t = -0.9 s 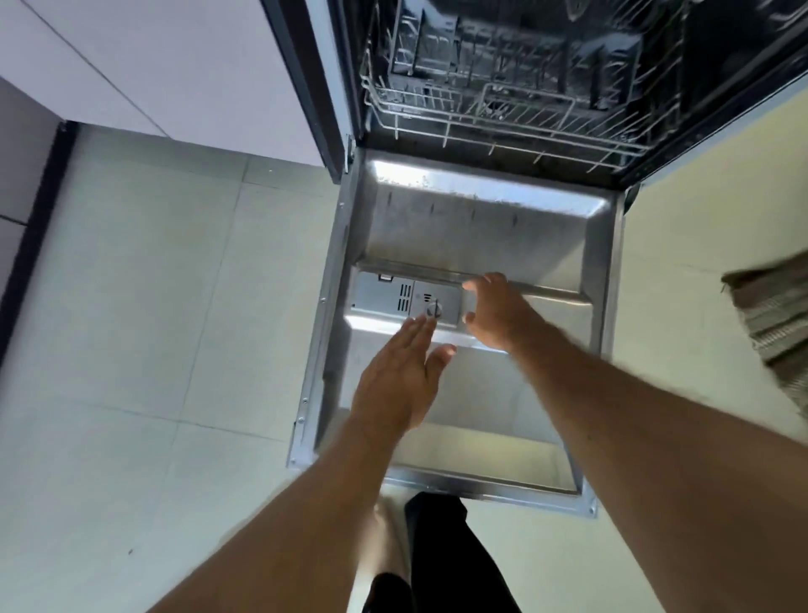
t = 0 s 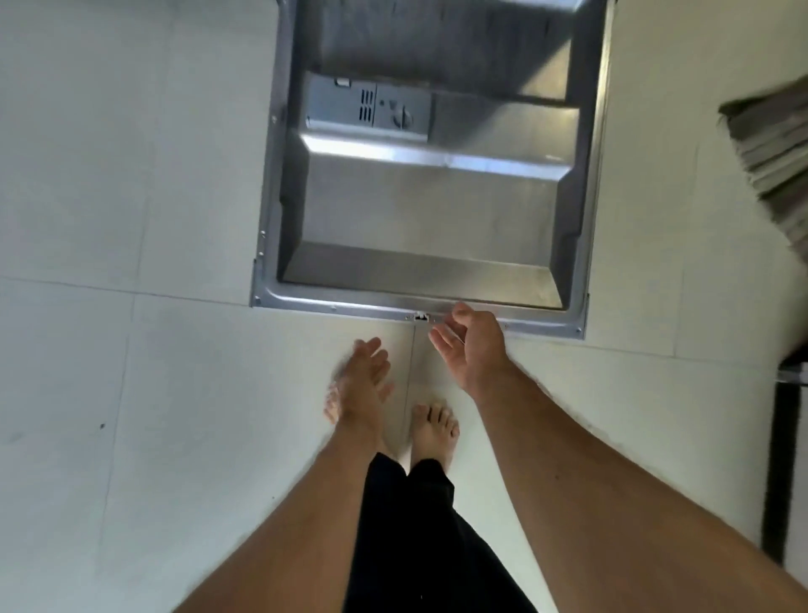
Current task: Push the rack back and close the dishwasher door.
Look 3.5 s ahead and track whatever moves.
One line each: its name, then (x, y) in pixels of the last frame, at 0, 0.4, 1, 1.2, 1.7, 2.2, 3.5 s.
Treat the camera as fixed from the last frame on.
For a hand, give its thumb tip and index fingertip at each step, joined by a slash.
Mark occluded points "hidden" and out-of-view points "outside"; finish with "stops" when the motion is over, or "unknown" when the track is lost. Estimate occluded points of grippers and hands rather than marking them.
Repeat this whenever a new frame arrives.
stainless steel dishwasher door: (432, 149) (432, 149) (432, 202) (441, 162) (495, 27) outside outside
left hand: (362, 345)/(384, 345) (344, 342)/(393, 347) (346, 305)/(392, 319) (336, 301)/(391, 319) outside unknown
right hand: (451, 321)/(447, 308) (439, 355)/(435, 348) (428, 333)/(434, 317) (438, 332)/(444, 319) outside/(596, 40) unknown

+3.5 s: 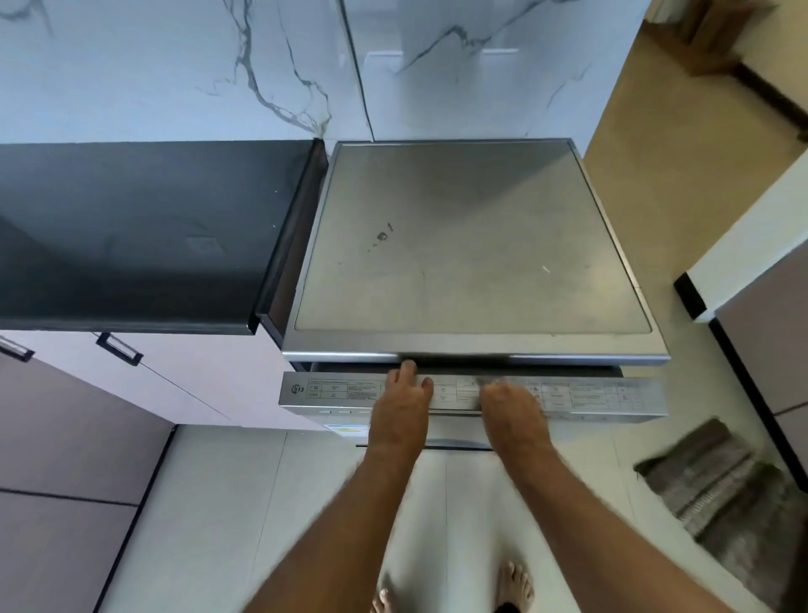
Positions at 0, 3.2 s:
left hand: (422, 412)/(427, 392) (406, 372)/(408, 355)
right hand: (489, 397)/(484, 400) (526, 376)/(517, 366)

